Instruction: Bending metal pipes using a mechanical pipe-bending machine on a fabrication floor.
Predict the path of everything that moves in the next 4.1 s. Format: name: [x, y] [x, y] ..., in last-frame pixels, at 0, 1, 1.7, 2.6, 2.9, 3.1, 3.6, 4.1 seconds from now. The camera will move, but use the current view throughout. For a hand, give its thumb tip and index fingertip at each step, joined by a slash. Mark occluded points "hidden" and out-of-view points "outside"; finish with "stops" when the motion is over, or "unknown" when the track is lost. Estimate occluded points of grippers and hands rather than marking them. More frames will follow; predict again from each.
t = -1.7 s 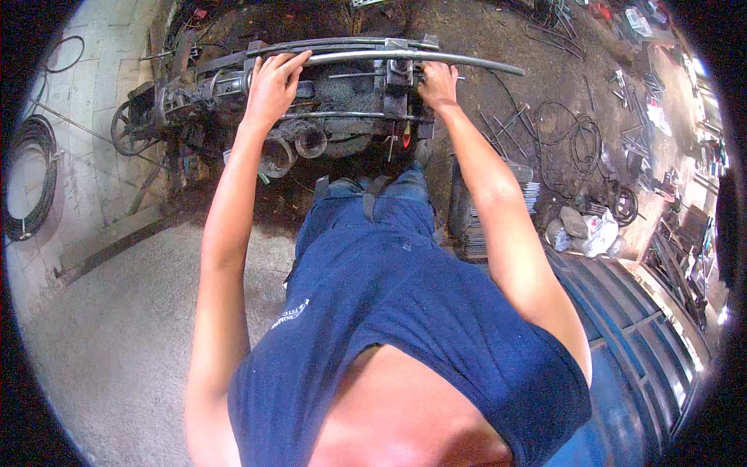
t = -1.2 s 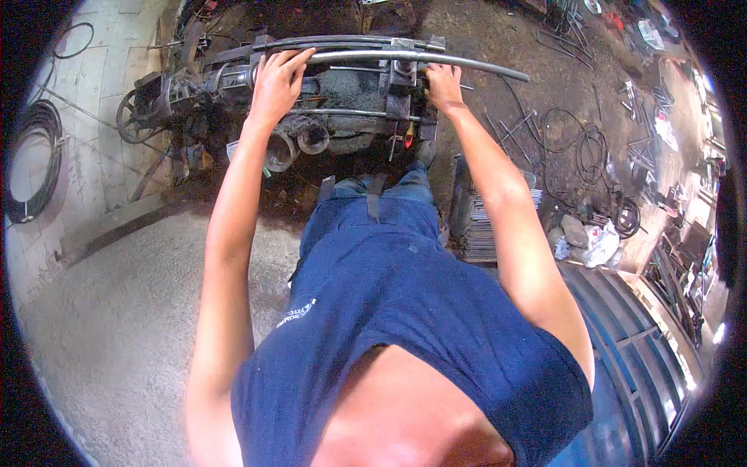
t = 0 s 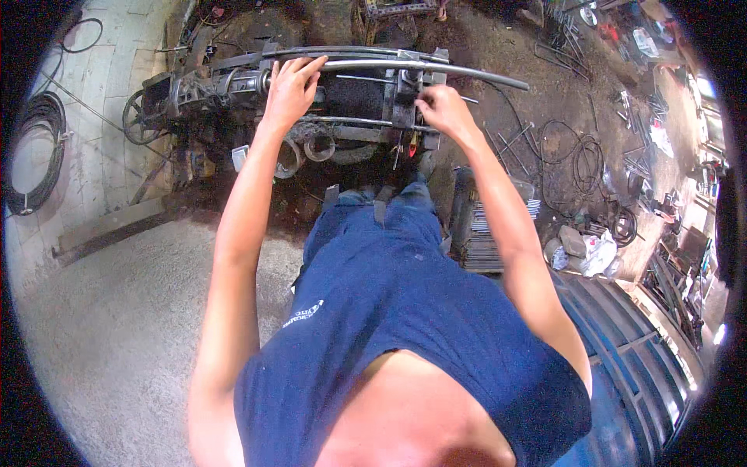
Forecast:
long steel handle bar: [409, 65] [408, 62] [408, 62] [408, 62] [408, 62] [420, 72] [416, 72] [424, 73]
left hand: [317, 73]/[325, 56] [201, 173]/[188, 161] [276, 119]/[265, 99] [239, 130]/[228, 116] [296, 99]/[282, 79] [341, 53]/[333, 32] [340, 35]/[330, 33] [370, 16]/[356, 19]
right hand: [420, 104]/[423, 92] outside [512, 72]/[509, 69] [332, 79]/[324, 74] [448, 133]/[437, 136] [523, 117]/[511, 108] [520, 111]/[508, 123] [521, 155]/[509, 164]

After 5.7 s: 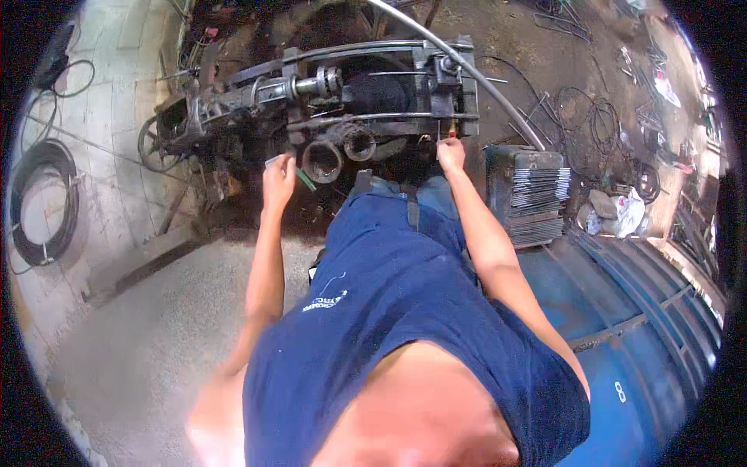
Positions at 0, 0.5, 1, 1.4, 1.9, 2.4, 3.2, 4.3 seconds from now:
left hand: [294, 160]/[290, 157] [286, 221]/[282, 220] [289, 163]/[287, 157] [344, 81]/[341, 74] [368, 79]/[371, 71] [368, 82]/[373, 72] [365, 78]/[367, 76] [369, 78]/[368, 76]
right hand: [440, 142]/[441, 143] [374, 143]/[378, 140] [399, 79]/[400, 77] [395, 73]/[395, 70] [395, 74]/[395, 72] [396, 100]/[399, 90] [401, 136]/[407, 124] [403, 92]/[407, 71]

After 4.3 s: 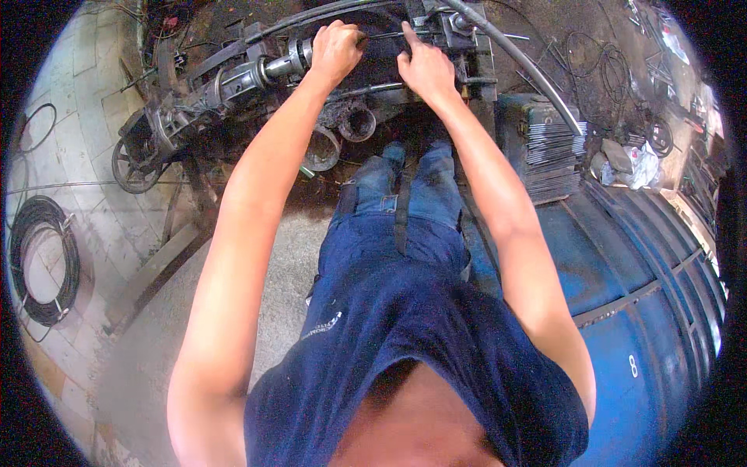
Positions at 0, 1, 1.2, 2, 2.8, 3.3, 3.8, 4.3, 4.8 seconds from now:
left hand: [360, 42]/[359, 40] [365, 39]/[357, 37] [364, 42]/[359, 34] [362, 36]/[360, 35] [350, 145]/[347, 134] [286, 219]/[277, 210] [300, 221]/[299, 220] [296, 211]/[293, 206] [304, 243]/[303, 240]
right hand: [406, 57]/[408, 29] [406, 64]/[403, 36] [409, 73]/[409, 44] [412, 77]/[410, 55] [384, 129]/[384, 128] [376, 118]/[381, 109] [462, 114]/[460, 109] [457, 102]/[458, 101] [466, 89]/[471, 97]

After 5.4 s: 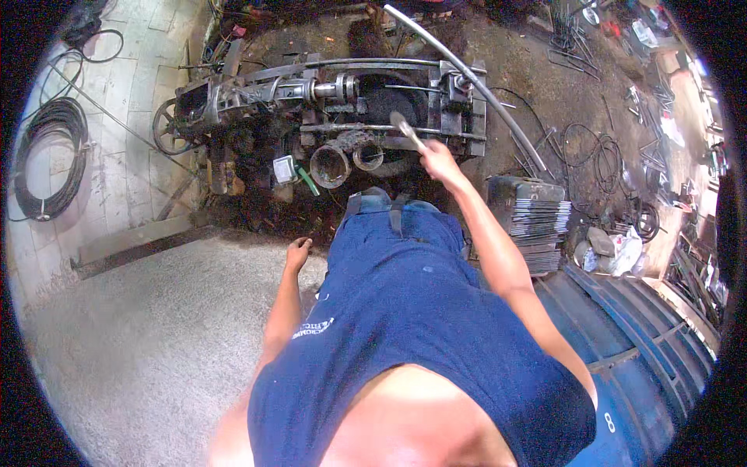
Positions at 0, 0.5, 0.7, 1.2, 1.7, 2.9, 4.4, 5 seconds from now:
red-handled brush: [412, 137] [403, 119] [400, 79] [405, 78] [446, 167] [459, 157] stops
thin metal rod tool: hidden hidden hidden hidden hidden [454, 166] [197, 138] [178, 133]
spoked pulley wheel: [174, 126] [174, 126] [174, 126] [174, 126] [174, 126] [174, 126] [187, 110] [183, 120]
left hand: [310, 239]/[307, 239] [314, 257]/[313, 258] [316, 263]/[317, 263] [312, 254]/[311, 253] [310, 262]/[310, 261] [294, 249]/[290, 246] [184, 96]/[185, 106] [168, 113]/[170, 117]
right hand: [421, 148]/[418, 154] [402, 129]/[406, 131] [400, 98]/[405, 96] [406, 95]/[411, 92] [454, 173]/[446, 180] [452, 181]/[455, 169] [215, 133]/[224, 119] [203, 123]/[214, 115]

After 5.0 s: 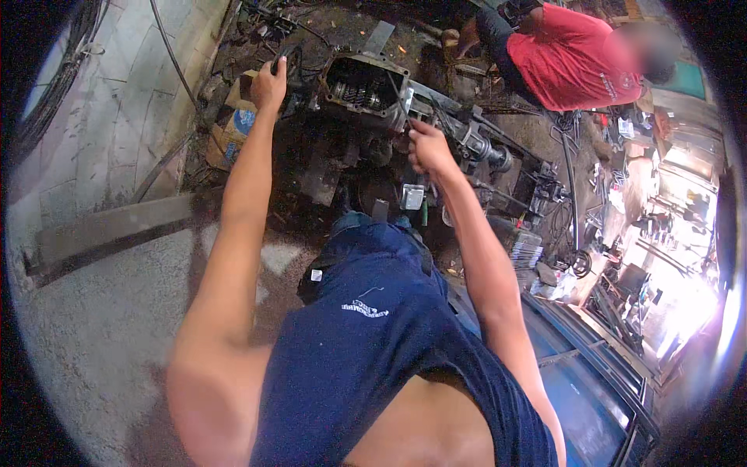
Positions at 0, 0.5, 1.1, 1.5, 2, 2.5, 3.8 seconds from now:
thin metal rod tool: [416, 140] [392, 140] [472, 170] [508, 251] [526, 222] stops
left hand: [284, 57]/[268, 61] [291, 49]/[274, 52] [323, 56]/[307, 43] [394, 179]/[390, 170] [396, 227]/[389, 225] [421, 209]/[422, 212] [490, 123]/[479, 125]
right hand: [409, 131]/[407, 121] [387, 134]/[381, 132] [461, 206]/[452, 207] [491, 277]/[485, 277] [505, 221]/[506, 221] [515, 224]/[515, 224] [539, 170]/[530, 164]

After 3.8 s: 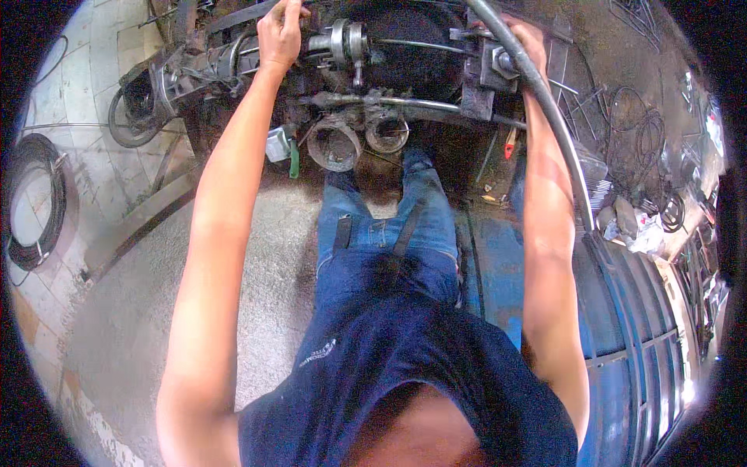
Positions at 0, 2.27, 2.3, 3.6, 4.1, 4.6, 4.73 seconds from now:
left hand: [295, 1]/[301, 10] [289, 4]/[301, 1] [290, 4]/[302, 0] [289, 10]/[303, 3] [287, 6]/outside [291, 54]/[279, 38] [279, 123]/[272, 112]
right hand: [509, 32]/[488, 24] [497, 27]/[481, 31] [498, 27]/[480, 32] [491, 40]/[492, 31] [505, 30]/[491, 22] [535, 93]/[551, 91] [483, 129]/[500, 116]

